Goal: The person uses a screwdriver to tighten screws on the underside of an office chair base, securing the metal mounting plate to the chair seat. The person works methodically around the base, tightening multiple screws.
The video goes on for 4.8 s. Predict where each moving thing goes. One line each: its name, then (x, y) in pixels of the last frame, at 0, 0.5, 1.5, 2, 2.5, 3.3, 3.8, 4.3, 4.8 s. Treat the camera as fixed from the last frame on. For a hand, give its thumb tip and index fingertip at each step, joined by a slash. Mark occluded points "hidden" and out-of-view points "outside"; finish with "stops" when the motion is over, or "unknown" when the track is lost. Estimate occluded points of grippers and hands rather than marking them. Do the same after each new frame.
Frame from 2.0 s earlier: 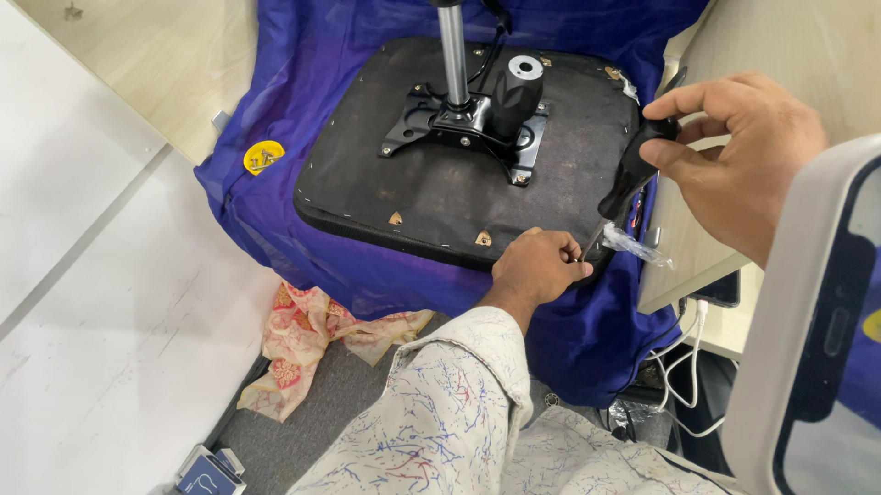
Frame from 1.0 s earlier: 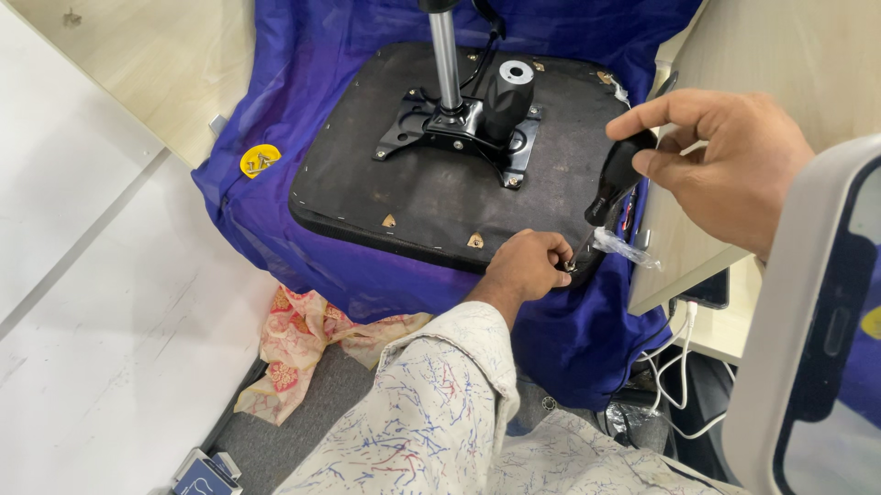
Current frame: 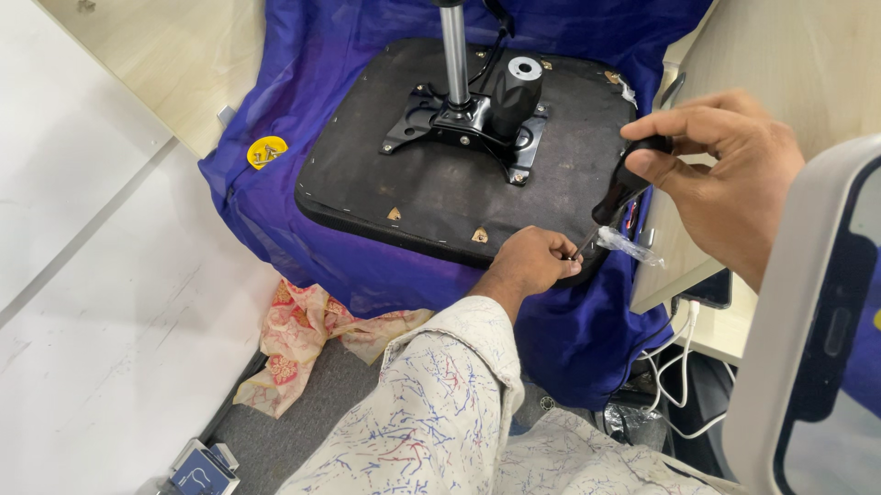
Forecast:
black-handled screwdriver: (618, 193) (628, 196) (636, 192) (622, 189) (626, 190) (619, 186) (617, 191) (636, 183) (632, 187)
right hand: (635, 159)/(633, 134) (631, 161)/(632, 152) (642, 159)/(649, 143) (645, 163)/(632, 140) (652, 157)/(639, 140) (642, 169)/(637, 154) (632, 171)/(625, 138) (657, 142)/(648, 131) (641, 149)/(648, 130)

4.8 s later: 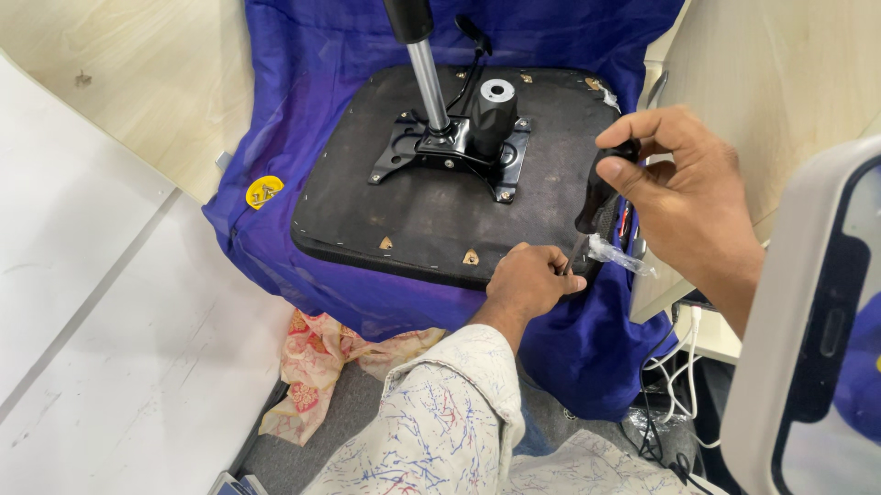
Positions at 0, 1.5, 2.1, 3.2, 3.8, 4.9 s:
black-handled screwdriver: (596, 201) (586, 209) (584, 206) (580, 197) (577, 198) (574, 207)
left hand: (583, 284)/(562, 277) (564, 286)/(564, 281) stops
right hand: (600, 163)/(605, 143) (606, 171)/(595, 159) (608, 161)/(590, 154) (596, 160)/(580, 133) (593, 152)/(579, 137) (581, 195)/(571, 161)

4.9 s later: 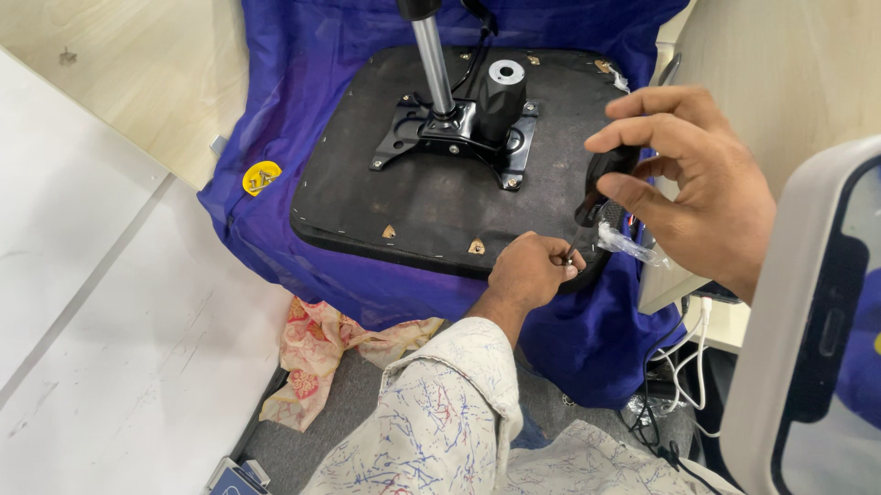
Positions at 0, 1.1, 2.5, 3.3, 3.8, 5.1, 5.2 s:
black-handled screwdriver: (595, 197) (594, 190) (588, 195) (598, 193) (598, 191) (552, 175) (555, 178)
small silver screw: (567, 261) (574, 264) (571, 259) (568, 263) (565, 260) (398, 243) (386, 238)
left hand: (579, 271)/(577, 268) (592, 279)/(576, 272) (588, 271)/(574, 267) (590, 279)/(567, 270) (581, 269)/(569, 267) (396, 241)/(408, 252) (389, 240)/(393, 242)
right hand: (602, 183)/(594, 148) (583, 168)/(595, 129) (593, 167)/(597, 128) (595, 166)/(606, 133) (619, 154)/(609, 132) (555, 146)/(576, 128) (558, 146)/(580, 121)

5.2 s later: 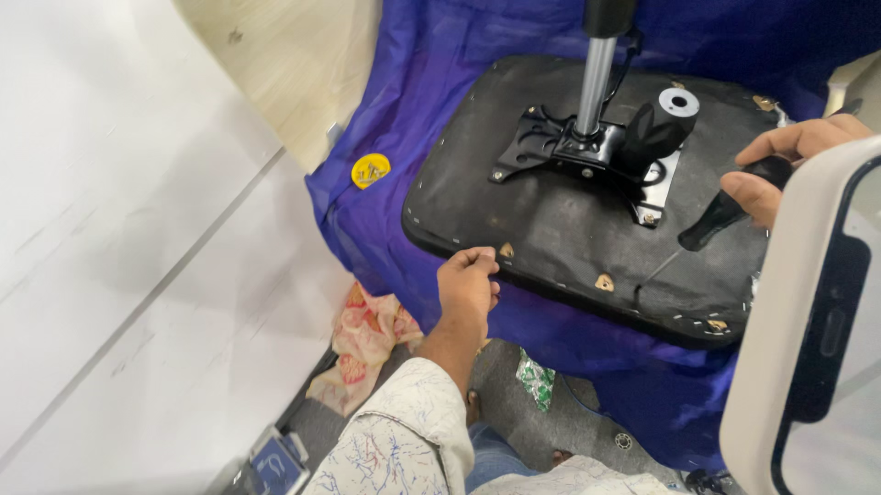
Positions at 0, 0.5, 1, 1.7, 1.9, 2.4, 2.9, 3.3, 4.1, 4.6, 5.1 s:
black-handled screwdriver: (710, 224) (750, 273) (774, 297) (746, 282) (748, 279) (839, 271) (824, 263) (801, 261) (549, 159) (538, 157) (523, 152)
small silver screw: (491, 248) (431, 213) (385, 185) hidden hidden hidden hidden hidden hidden hidden hidden
round-headed silver screw: (497, 175) (497, 175) (497, 175) (497, 175) (497, 175) (497, 175) (497, 175) (497, 175) (500, 208) (507, 202) (509, 199)
left hand: (493, 251)/(496, 254) (411, 190)/(413, 190) (393, 172)/(399, 174) (580, 253)/(591, 253) (617, 289)/(618, 285) (648, 343)/(656, 314) (591, 304)/(593, 286) (524, 229)/(519, 212) (518, 221)/(516, 212) (527, 212)/(525, 211) (523, 203)/(527, 203)
right hand: (726, 190)/(760, 166) (768, 214)/(801, 217) (794, 245)/(826, 251) (755, 275)/(813, 234) (762, 279)/(813, 235) (847, 277)/outside (838, 270)/outside (813, 262)/(852, 215) (561, 163)/(573, 135) (544, 161)/(553, 137) (551, 155)/(541, 141)

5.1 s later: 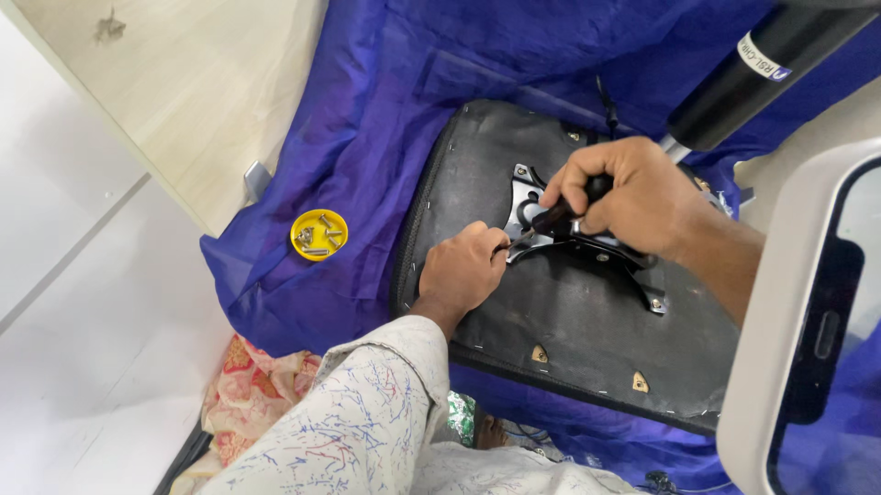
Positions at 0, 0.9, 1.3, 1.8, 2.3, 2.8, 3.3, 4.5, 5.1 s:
black-handled screwdriver: (553, 217) (565, 225) (560, 212) (568, 208) (549, 226) (556, 227) (569, 216) (574, 207) (571, 204)
right hand: (585, 225)/(586, 214) (587, 199)/(595, 206) (578, 217)/(555, 191) (572, 161)/(598, 179) (551, 208)/(542, 173) (558, 224)/(554, 201) (593, 163)/(608, 165) (591, 179)/(584, 166) (587, 186)/(586, 172)

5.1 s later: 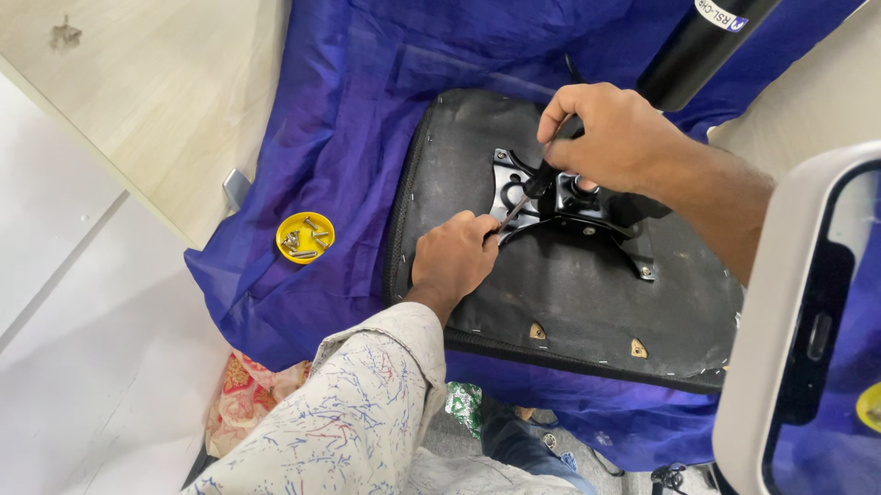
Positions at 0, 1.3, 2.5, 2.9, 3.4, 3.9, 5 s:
right hand: (555, 158)/(552, 145) (534, 121)/(536, 124) (583, 124)/(559, 122) (564, 142)/(558, 121) (572, 135)/(558, 109) (567, 135)/(555, 118) (568, 135)/(562, 120)

